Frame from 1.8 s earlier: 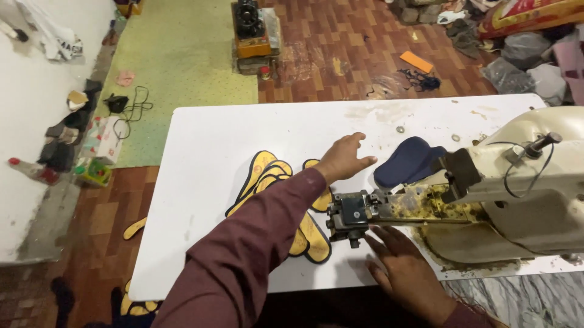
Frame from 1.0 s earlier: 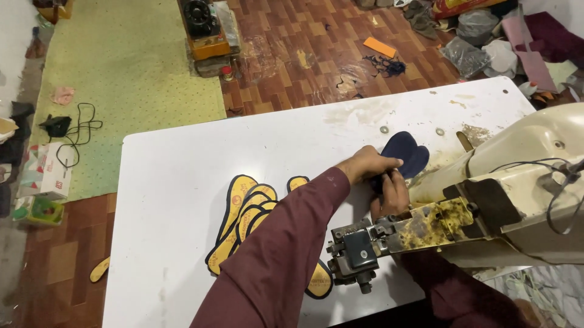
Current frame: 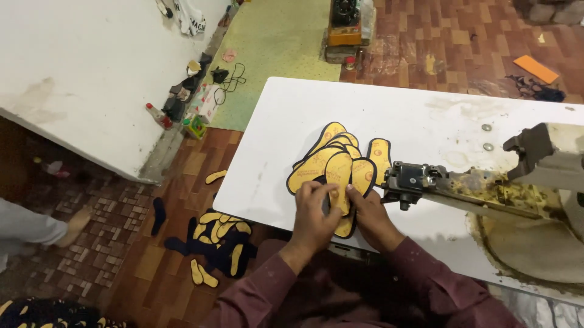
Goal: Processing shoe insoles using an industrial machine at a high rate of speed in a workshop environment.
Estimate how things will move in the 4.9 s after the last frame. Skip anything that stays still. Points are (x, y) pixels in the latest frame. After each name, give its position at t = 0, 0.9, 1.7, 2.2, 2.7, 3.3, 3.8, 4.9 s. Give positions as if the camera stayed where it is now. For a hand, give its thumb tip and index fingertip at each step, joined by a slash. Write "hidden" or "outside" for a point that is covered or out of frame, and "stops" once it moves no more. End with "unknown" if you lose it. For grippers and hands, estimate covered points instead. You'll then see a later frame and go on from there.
small yellow and navy insole marked 28: (362, 179) (319, 197) (352, 213) (383, 202) (383, 203) (387, 181) (417, 166) (385, 210)
left hand: (337, 207)/(337, 187) (322, 201)/(313, 183) (354, 215)/(355, 195) (377, 215)/(368, 187) (379, 205)/(369, 180) (382, 183)/(377, 160) (372, 195)/(375, 202) (377, 228)/(366, 204)
right hand: (351, 188)/(345, 192) (331, 172)/(325, 170) (378, 163)/(363, 177) (403, 176)/(400, 178) (420, 181)/(410, 186) (404, 200)/(389, 190) (408, 180)/(407, 182) (389, 213)/(393, 236)

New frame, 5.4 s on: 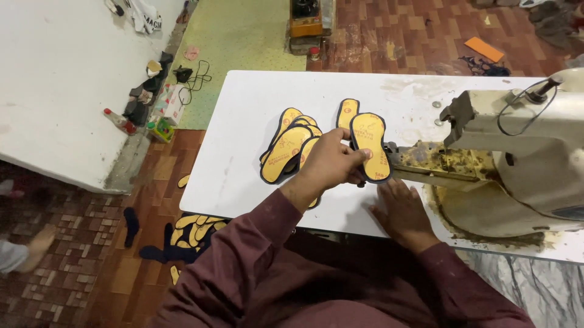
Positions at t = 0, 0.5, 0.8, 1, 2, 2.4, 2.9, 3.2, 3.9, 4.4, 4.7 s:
small yellow and navy insole marked 28: (370, 147) (366, 150) (366, 147) (371, 150) (367, 133) (347, 135) (349, 143) (359, 151) (360, 155) (360, 175) (368, 172)
left hand: (370, 153)/(358, 143) (364, 154)/(352, 141) (363, 152)/(352, 139) (369, 157)/(359, 144) (365, 138)/(355, 142) (357, 151)/(344, 155) (355, 150)/(299, 115) (371, 147)/(370, 141) (367, 147)/(369, 146) (367, 157)/(358, 161) (368, 173)/(355, 166)
right hand: (372, 206)/(379, 187) (368, 207)/(378, 183) (361, 215)/(377, 184) stops

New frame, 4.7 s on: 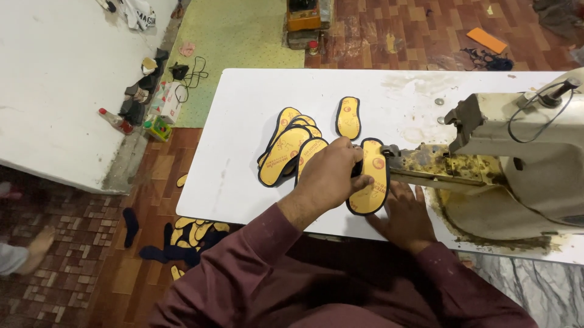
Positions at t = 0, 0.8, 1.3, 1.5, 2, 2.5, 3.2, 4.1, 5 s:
small yellow and navy insole marked 28: (369, 177) (366, 148) (348, 146) (347, 150) (358, 156) (360, 156) (370, 172) (250, 181) hidden
large yellow and navy insole: (308, 164) (308, 164) (308, 164) (308, 164) (308, 164) (308, 164) (308, 164) (308, 164) (315, 194)
left hand: (369, 178)/(356, 171) (370, 156)/(360, 149) (361, 153)/(342, 158) (360, 156)/(341, 162) (372, 148)/(365, 135) (368, 146)/(367, 141) (367, 160)/(351, 151) (231, 146)/(276, 150) (319, 197)/(307, 179)
right hand: (362, 214)/(379, 188) (365, 214)/(378, 186) (364, 212)/(377, 185) (363, 212)/(378, 185) (363, 212)/(378, 183) (363, 212)/(377, 183) (361, 213)/(381, 185) (365, 213)/(379, 183) (348, 211)/(340, 201)

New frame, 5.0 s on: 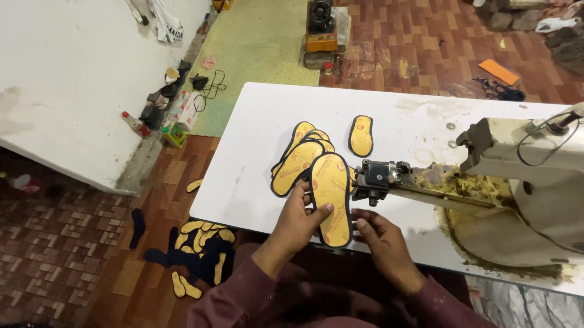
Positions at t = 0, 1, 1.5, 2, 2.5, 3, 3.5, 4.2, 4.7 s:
large yellow and navy insole: (331, 199) (378, 209) (395, 173) (395, 164) (385, 148) (371, 136) (353, 151) (372, 162) (357, 166)
left hand: (332, 204)/(321, 187) (379, 230)/(367, 197) (386, 179)/(365, 160) (384, 174)/(361, 154) (380, 157)/(360, 164) (373, 150)/(353, 161) (378, 167)/(353, 171) (383, 164)/(381, 159) (379, 166)/(373, 162)
right hand: (359, 221)/(351, 212) (389, 205)/(384, 208) (377, 222)/(392, 203) (373, 225)/(388, 205) (374, 224)/(389, 201) stops

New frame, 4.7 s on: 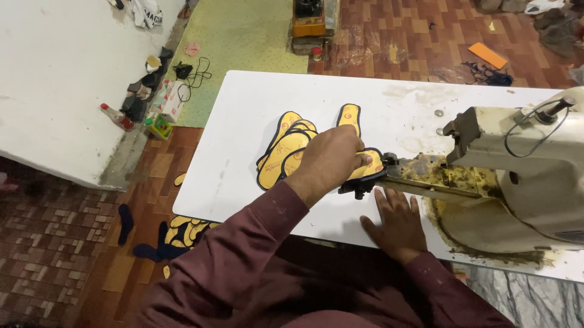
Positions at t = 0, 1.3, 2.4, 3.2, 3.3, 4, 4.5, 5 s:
large yellow and navy insole: (338, 164) (366, 171) (338, 151) (346, 159) (345, 161) (344, 165) (356, 191) (374, 175)
left hand: (364, 160)/(358, 155) (368, 176)/(350, 142) (352, 154)/(334, 160) (366, 152)/(360, 137) (366, 155)/(362, 140) (364, 153)/(356, 144) (364, 164)/(348, 165) (365, 166)/(341, 153)

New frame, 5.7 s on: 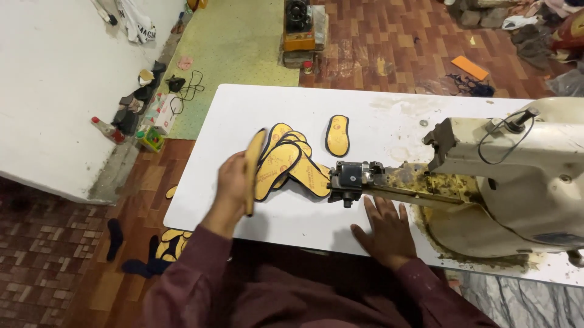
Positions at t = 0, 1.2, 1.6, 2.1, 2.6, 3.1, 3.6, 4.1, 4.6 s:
large yellow and navy insole marked 35: (276, 170) (313, 207) (333, 226) (339, 218) (313, 185) (313, 190) (322, 171) (323, 183) (334, 200)
left hand: (243, 162)/(255, 157) (321, 229)/(305, 190) (338, 232)/(345, 190) (350, 225)/(347, 181) (319, 184)/(304, 163) (312, 197)/(292, 169) (321, 182)/(301, 148) (336, 202)/(339, 182) (333, 202)/(339, 184)
right hand: (351, 225)/(365, 199) (337, 218)/(337, 202) (357, 206)/(350, 205) (379, 192)/(374, 203) (343, 215)/(339, 220) (367, 212)/(362, 219) (366, 199)/(341, 201) (360, 202)/(356, 216) (350, 216)/(343, 214)

